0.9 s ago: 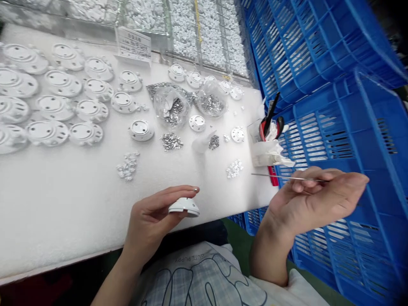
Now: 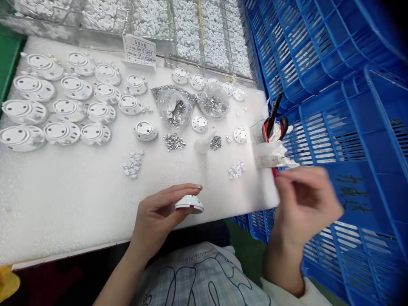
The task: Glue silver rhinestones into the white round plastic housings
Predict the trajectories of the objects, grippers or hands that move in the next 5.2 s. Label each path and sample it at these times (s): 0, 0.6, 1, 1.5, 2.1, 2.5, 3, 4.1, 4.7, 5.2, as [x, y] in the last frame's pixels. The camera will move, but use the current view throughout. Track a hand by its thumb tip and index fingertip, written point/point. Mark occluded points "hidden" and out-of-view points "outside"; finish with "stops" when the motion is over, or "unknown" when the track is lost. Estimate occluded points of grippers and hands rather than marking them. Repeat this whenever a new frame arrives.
white oval plastic housing: [189, 204] [195, 202] [194, 211] [175, 189] [175, 192] [176, 193] [177, 194] stops
left hand: [196, 202]/[200, 194] [196, 202]/[204, 193] [188, 208]/[205, 200] [175, 186]/[177, 187] [176, 189]/[178, 192] [177, 190]/[178, 192] [177, 193]/[181, 193] [176, 195]/[178, 196] [176, 195]/[182, 197] [177, 196]/[183, 198]
right hand: [275, 173]/[276, 175] [203, 191]/[192, 188] [199, 193]/[194, 194] [192, 192]/[190, 194] [187, 194]/[184, 196] [187, 194]/[183, 198] [188, 195]/[184, 200] [186, 198]/[183, 201] stops

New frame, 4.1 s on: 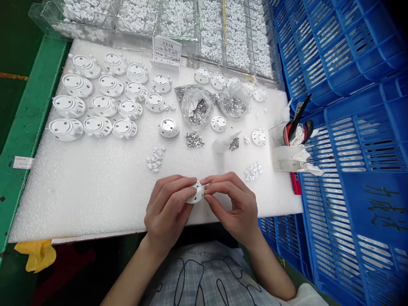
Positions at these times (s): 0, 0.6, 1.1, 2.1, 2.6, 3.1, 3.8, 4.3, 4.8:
white oval plastic housing: [196, 193] [197, 192] [196, 192] [197, 207] [199, 204] [201, 203] [189, 197] [190, 196] [173, 214]
left hand: [196, 191]/[199, 192] [196, 191]/[202, 193] [197, 191]/[203, 194] [201, 202]/[197, 205] [203, 196]/[204, 196] [204, 198]/[204, 199] [191, 192]/[195, 192] [191, 190]/[194, 191] [183, 208]/[179, 206]
right hand: [205, 195]/[203, 197] [205, 194]/[203, 200] [204, 194]/[204, 200] [200, 199]/[196, 194] [210, 200]/[207, 199] [211, 199]/[209, 198] [223, 174]/[215, 174] [218, 148]/[224, 153] [186, 165]/[175, 164]

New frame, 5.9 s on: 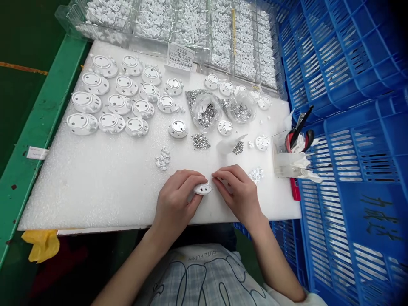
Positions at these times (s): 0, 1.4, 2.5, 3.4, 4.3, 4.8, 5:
white oval plastic housing: [202, 188] [207, 186] [217, 186] [217, 184] [218, 190] [219, 194] [218, 193]
small white plastic fitting: [212, 177] [211, 184] [220, 176] [221, 177] [220, 184] [221, 189] [221, 189]
left hand: [200, 185]/[207, 185] [205, 183]/[212, 183] [216, 191]/[222, 176] [216, 191]/[224, 176] [218, 198]/[227, 182] [218, 204]/[227, 186] [219, 204]/[227, 186]
right hand: [214, 177]/[209, 177] [212, 185]/[208, 184] [223, 180]/[218, 178] [222, 180]/[221, 180] [218, 189]/[222, 186] [219, 192]/[223, 190] [217, 194]/[224, 193]

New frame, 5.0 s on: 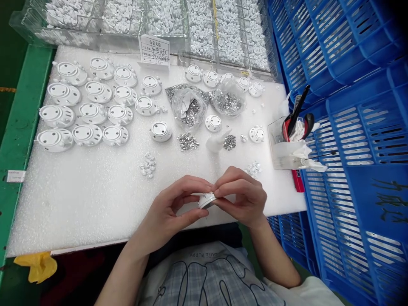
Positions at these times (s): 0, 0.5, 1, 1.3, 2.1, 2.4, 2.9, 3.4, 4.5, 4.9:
left hand: [209, 211]/[214, 193] [207, 208]/[216, 189] [209, 211]/[213, 190] [210, 213]/[214, 192] [213, 220]/[217, 194] [213, 219]/[218, 194] stops

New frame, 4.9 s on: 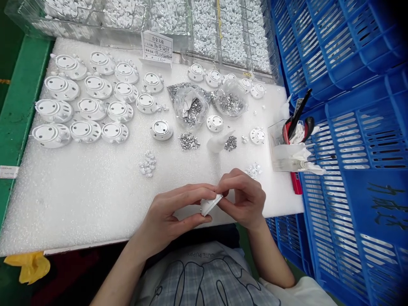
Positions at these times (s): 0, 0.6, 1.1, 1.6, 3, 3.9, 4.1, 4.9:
left hand: [212, 217]/[221, 196] [208, 216]/[221, 191] [212, 215]/[224, 195] [213, 214]/[221, 193] [212, 216]/[219, 186] [214, 222]/[224, 199] [214, 222]/[223, 201] [211, 219]/[226, 192]
right hand: [209, 197]/[213, 195] [209, 196]/[213, 196] [209, 197]/[218, 196] [209, 194]/[218, 194] [220, 194]/[214, 200] [215, 198]/[219, 197] [214, 199]/[220, 198] [212, 200]/[220, 202]

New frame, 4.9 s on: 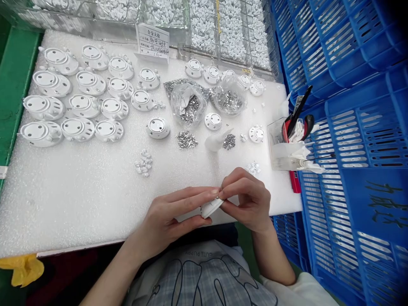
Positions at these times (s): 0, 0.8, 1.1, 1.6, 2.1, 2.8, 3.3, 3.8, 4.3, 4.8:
left hand: [209, 220]/[223, 192] [209, 222]/[222, 190] [210, 223]/[222, 192] [211, 224]/[224, 191] [211, 225]/[217, 185] [212, 228]/[221, 203] [214, 227]/[221, 208] [213, 226]/[224, 209] [211, 223]/[224, 207] [213, 221]/[229, 199]
right hand: [210, 200]/[217, 202] [211, 198]/[217, 202] [212, 200]/[216, 202] [213, 200]/[213, 204] [213, 200]/[212, 204] [210, 206]/[219, 204] [209, 208]/[220, 205] [210, 215]/[219, 205] [210, 210]/[219, 203] [210, 207]/[220, 203]

